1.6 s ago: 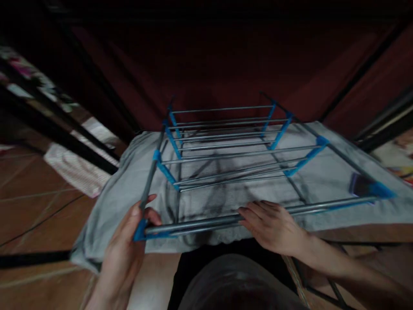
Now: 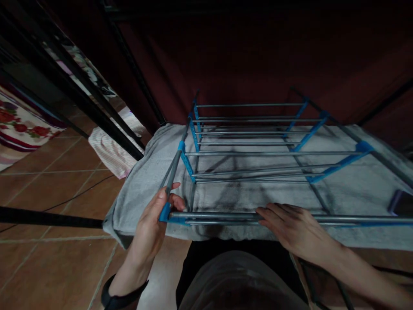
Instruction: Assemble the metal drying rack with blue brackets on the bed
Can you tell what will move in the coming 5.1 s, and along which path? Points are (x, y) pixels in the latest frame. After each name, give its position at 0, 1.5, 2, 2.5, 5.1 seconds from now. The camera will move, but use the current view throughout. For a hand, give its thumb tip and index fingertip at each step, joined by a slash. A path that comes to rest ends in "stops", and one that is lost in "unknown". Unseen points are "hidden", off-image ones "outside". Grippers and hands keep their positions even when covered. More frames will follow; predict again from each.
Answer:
metal drying rack with blue brackets: (258, 165) (256, 167) (249, 161) (248, 157) (246, 151)
left hand: (164, 191)/(178, 186) (163, 192)/(179, 187) (169, 182)/(170, 178) (188, 160)/(180, 154) (265, 153)/(270, 154)
right hand: (263, 223)/(256, 216) (265, 228)/(256, 219) (271, 189)/(261, 186) (240, 178)/(230, 175) unknown

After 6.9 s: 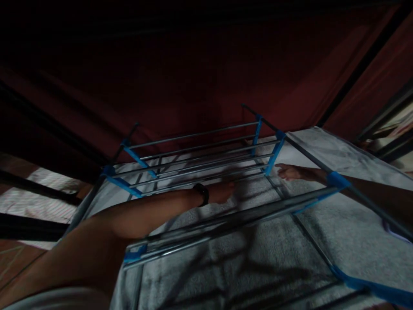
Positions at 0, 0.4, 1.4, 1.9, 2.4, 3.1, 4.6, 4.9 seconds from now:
metal drying rack with blue brackets: (215, 198) (212, 213) (215, 216) (216, 214) (216, 214) (215, 214) (221, 205) (221, 208)

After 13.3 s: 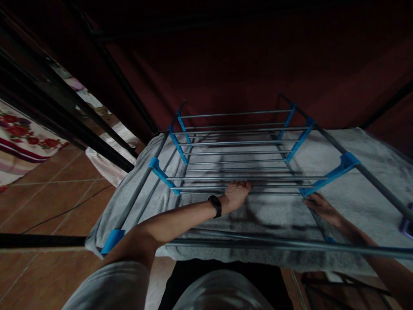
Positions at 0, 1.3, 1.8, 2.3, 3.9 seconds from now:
metal drying rack with blue brackets: (239, 177) (232, 169) (239, 175) (247, 176) (248, 176)
left hand: (242, 192)/(249, 187) (227, 191)/(236, 189) (154, 180)/(158, 181) (172, 193)/(174, 184) (176, 188)/(176, 187)
right hand: (305, 201)/(307, 201) outside/(394, 206) (233, 208)/(223, 202) (202, 191)/(201, 193) unknown

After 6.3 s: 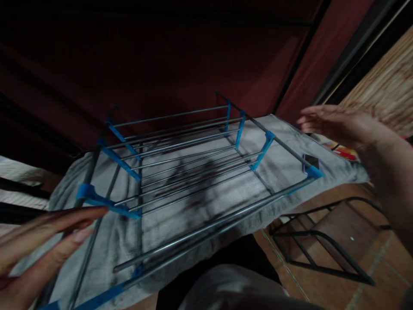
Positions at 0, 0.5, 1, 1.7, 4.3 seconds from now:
right hand: (314, 114)/(304, 112) (268, 171)/(265, 168) (255, 171)/(252, 170) (254, 173)/(251, 170) (253, 174)/(253, 176)

